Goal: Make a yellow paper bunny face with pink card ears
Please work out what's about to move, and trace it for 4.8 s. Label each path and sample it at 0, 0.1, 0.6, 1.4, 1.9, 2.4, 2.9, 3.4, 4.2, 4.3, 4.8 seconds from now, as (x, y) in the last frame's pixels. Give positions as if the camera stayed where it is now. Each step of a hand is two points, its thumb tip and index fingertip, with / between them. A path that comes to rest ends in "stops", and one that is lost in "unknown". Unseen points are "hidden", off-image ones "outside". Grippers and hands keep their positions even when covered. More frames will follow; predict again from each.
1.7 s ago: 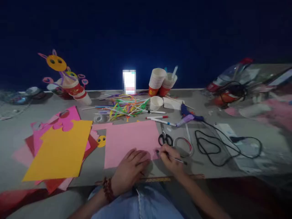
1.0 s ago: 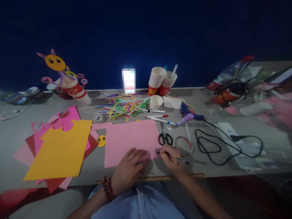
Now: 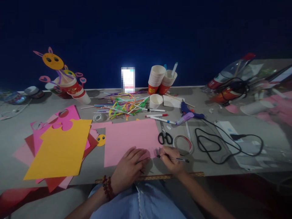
black pen: (172, 158) (172, 158) (173, 158) (172, 158) (175, 164) (164, 179) (157, 177) (148, 160) (123, 122) stops
white marker with blue tip: (163, 120) (163, 120) (163, 120) (163, 120) (163, 120) (163, 120) (163, 120) (163, 120) (159, 120) (160, 123) (165, 154)
left hand: (143, 168)/(151, 159) (143, 168)/(151, 159) (143, 167)/(150, 159) (143, 168)/(150, 159) (140, 165)/(148, 158) (135, 167)/(144, 165) (139, 173)/(140, 171) (128, 155)/(133, 159) (134, 137)/(136, 135) (136, 140)/(139, 136) (147, 161)/(144, 159)
right hand: (162, 154)/(165, 161) (162, 154)/(165, 161) (163, 154)/(165, 161) (162, 154)/(164, 161) (162, 157)/(162, 163) (151, 169)/(151, 172) (140, 168)/(144, 174) (138, 151)/(131, 157) (168, 124)/(166, 120) (165, 126)/(164, 124) (147, 155)/(153, 160)

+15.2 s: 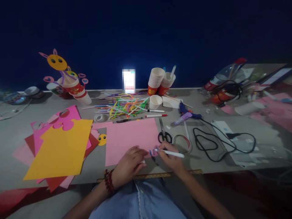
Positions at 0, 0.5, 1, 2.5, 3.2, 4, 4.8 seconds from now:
white marker with blue tip: (170, 153) (169, 153) (169, 153) (169, 154) (169, 154) (170, 154) (176, 154)

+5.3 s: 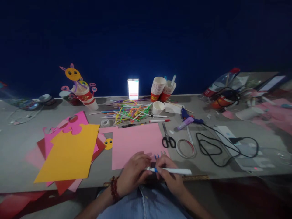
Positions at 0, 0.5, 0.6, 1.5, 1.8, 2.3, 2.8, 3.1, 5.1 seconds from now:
pink card sheet: (138, 144) (138, 144) (138, 144) (138, 144) (138, 144) (138, 144) (138, 144) (138, 144) (125, 139)
white marker with blue tip: (171, 171) (160, 172) (161, 174) (149, 173) (145, 176) (153, 123) stops
left hand: (152, 174)/(154, 167) (147, 178)/(148, 175) (145, 180)/(151, 175) (133, 161)/(133, 169) (134, 160)/(133, 167) (134, 153)/(134, 143) (135, 164)/(140, 154) (134, 159)/(137, 156) (121, 150)/(123, 166)
right hand: (158, 166)/(160, 174) (152, 162)/(140, 163) (153, 165)/(138, 173) (150, 173)/(152, 177) (144, 175)/(151, 183) (158, 126)/(159, 126) (160, 144)/(157, 139) (164, 145)/(160, 142) (150, 141)/(149, 137)

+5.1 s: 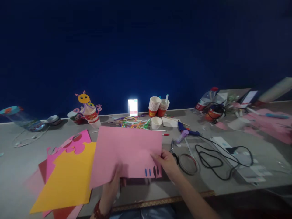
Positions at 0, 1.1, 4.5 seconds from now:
pink card sheet: (128, 155) (119, 152) hidden
black-handled scissors: (173, 154) (171, 153) (145, 170)
left hand: (124, 165)/(126, 184) (132, 159)/(133, 175) unknown
right hand: (152, 155)/(150, 150) (172, 156)/(173, 156) (142, 179)/(145, 180)

